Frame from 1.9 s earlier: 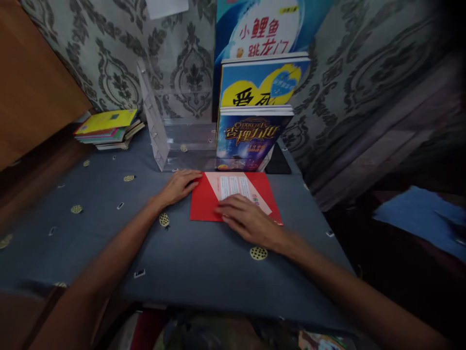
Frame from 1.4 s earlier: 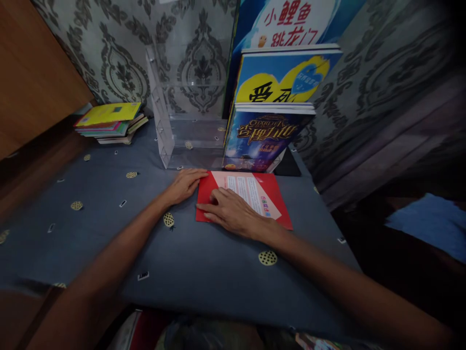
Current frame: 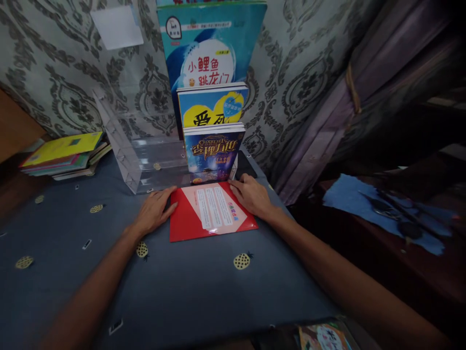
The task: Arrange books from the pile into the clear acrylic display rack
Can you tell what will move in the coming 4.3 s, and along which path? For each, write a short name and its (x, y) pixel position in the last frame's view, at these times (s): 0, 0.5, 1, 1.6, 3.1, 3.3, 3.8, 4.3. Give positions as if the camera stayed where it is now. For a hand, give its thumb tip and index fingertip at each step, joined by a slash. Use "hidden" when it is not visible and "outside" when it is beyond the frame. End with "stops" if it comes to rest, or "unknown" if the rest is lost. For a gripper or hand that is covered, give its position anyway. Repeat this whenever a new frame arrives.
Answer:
red children's picture book: (212, 211) (210, 211) (216, 239) (223, 231) (223, 222) (222, 222) (222, 223) (220, 219)
left hand: (175, 203)/(177, 189) (177, 203)/(180, 195) (194, 210)/(191, 204) (226, 200)/(226, 191) (195, 202)/(200, 196) stops
right hand: (230, 187)/(227, 184) (234, 186)/(229, 185) (256, 229)/(253, 230) (261, 265)/(259, 255) (203, 221)/(193, 218) (203, 228)/(190, 229) (212, 232)/(200, 234) (233, 194)/(228, 187)

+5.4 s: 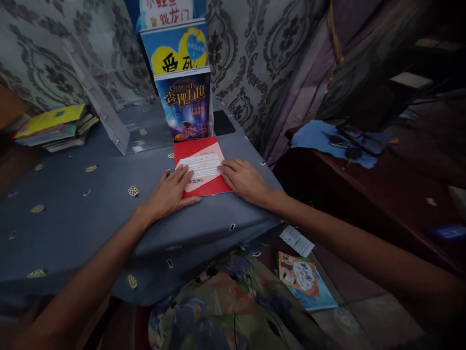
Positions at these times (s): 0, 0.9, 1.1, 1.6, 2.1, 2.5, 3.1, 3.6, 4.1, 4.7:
red children's picture book: (201, 168) (197, 172) (196, 174) (191, 146) (201, 176) (202, 178) (202, 179) (201, 181) (199, 179) (201, 176)
left hand: (200, 199)/(194, 173) (194, 199)/(187, 191) (188, 196)/(180, 191) (150, 123)/(138, 106) (174, 159)/(172, 152) (173, 162)/(175, 158) (173, 162)/(176, 158) (172, 160)/(175, 157) (202, 162)/(208, 155) (222, 198)/(236, 196)
right hand: (221, 174)/(216, 171) (231, 187)/(217, 180) (222, 178)/(212, 172) (216, 136)/(216, 145) (211, 158)/(219, 163) (204, 156)/(205, 159) (185, 158)/(172, 154) (208, 143)/(201, 144) stops

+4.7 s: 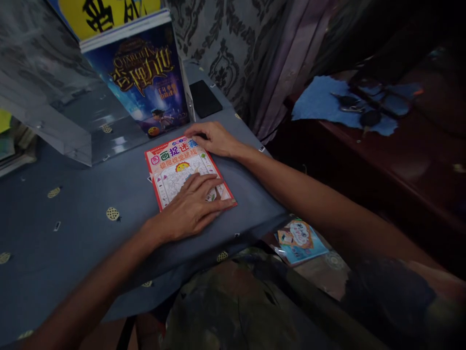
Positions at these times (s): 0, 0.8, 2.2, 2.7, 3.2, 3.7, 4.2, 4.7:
red children's picture book: (189, 181) (192, 181) (176, 178) (175, 175) (176, 170) (164, 189) (152, 198) (150, 198)
left hand: (219, 208)/(236, 202) (139, 163)/(153, 157) (112, 165)/(133, 155) unknown
right hand: (192, 137)/(182, 136) (163, 169)/(159, 170) (163, 226)/(157, 222) (165, 217)/(158, 216) (171, 171)/(168, 167) (179, 173)/(176, 174) (189, 134)/(185, 139) (189, 135)/(183, 139)

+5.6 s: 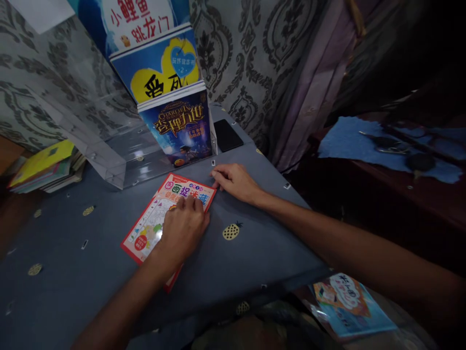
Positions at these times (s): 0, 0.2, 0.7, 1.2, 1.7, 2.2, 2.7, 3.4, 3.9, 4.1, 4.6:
red children's picture book: (170, 227) (167, 223) (167, 223) (166, 223) (165, 222) (171, 224) (171, 223) (177, 218) stops
left hand: (204, 211)/(197, 209) (198, 216)/(195, 214) (198, 212)/(195, 215) (197, 213)/(193, 216) (202, 214)/(196, 214) (157, 211)/(163, 206) (154, 225)/(157, 213) (172, 243)/(166, 225) (191, 265)/(196, 250) (189, 264)/(197, 251) (188, 263)/(196, 252)
right hand: (211, 174)/(210, 183) (206, 179)/(209, 190) (209, 174)/(210, 184) (207, 177)/(208, 188) (202, 193)/(200, 191) (201, 222)/(191, 204) (201, 205)/(196, 195) (205, 193)/(194, 190) (202, 199)/(195, 198) (197, 219)/(193, 216) (198, 242)/(183, 221)

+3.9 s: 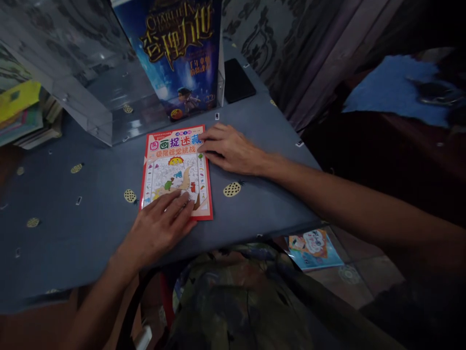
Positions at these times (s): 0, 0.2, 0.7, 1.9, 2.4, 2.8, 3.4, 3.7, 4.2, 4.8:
red children's picture book: (176, 175) (177, 174) (176, 173) (179, 180) (178, 181) (174, 174) (148, 159) (163, 167) (157, 159) (170, 160)
left hand: (192, 218)/(197, 206) (190, 217)/(198, 206) (189, 216)/(197, 206) (164, 152)/(162, 141) (144, 147)/(137, 135) (142, 142)/(144, 141) (53, 152)/(113, 158) (142, 188)/(151, 172) (140, 164)/(138, 161) (140, 178)/(154, 164)
right hand: (204, 155)/(195, 155) (198, 176)/(193, 174) (199, 197)/(182, 177) (198, 173)/(192, 140) (198, 172)/(189, 149) (197, 153)/(197, 123) (203, 142)/(185, 140) (201, 165)/(196, 148) (206, 165)/(194, 154) (207, 159)/(203, 157)

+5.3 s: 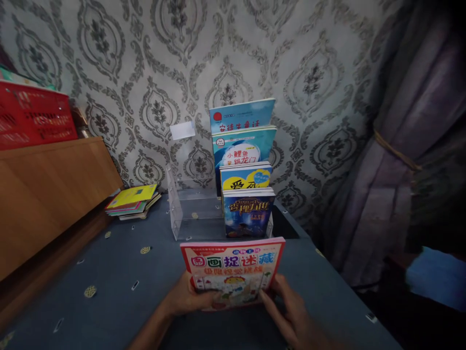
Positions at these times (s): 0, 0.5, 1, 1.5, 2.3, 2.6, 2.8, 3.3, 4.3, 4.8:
red children's picture book: (232, 275) (229, 272) (230, 270) (220, 257) (191, 201) (187, 184) (177, 152) (173, 140) (187, 148) (188, 151)
left hand: (221, 296)/(228, 275) (221, 296)/(227, 268) (205, 273)/(208, 266) (192, 258)/(196, 251) (168, 210)/(170, 209) (160, 192)/(162, 189) (153, 166)/(153, 163) (158, 151)/(157, 143) (174, 152)/(171, 147) (174, 154)/(171, 151)
right hand: (261, 292)/(255, 281) (260, 286)/(254, 275) (259, 277)/(254, 267) (250, 264)/(248, 262) (219, 207)/(212, 208) (214, 187)/(206, 188) (209, 159)/(200, 159) (203, 137)/(193, 133) (209, 118)/(195, 97) (221, 192)/(206, 193)

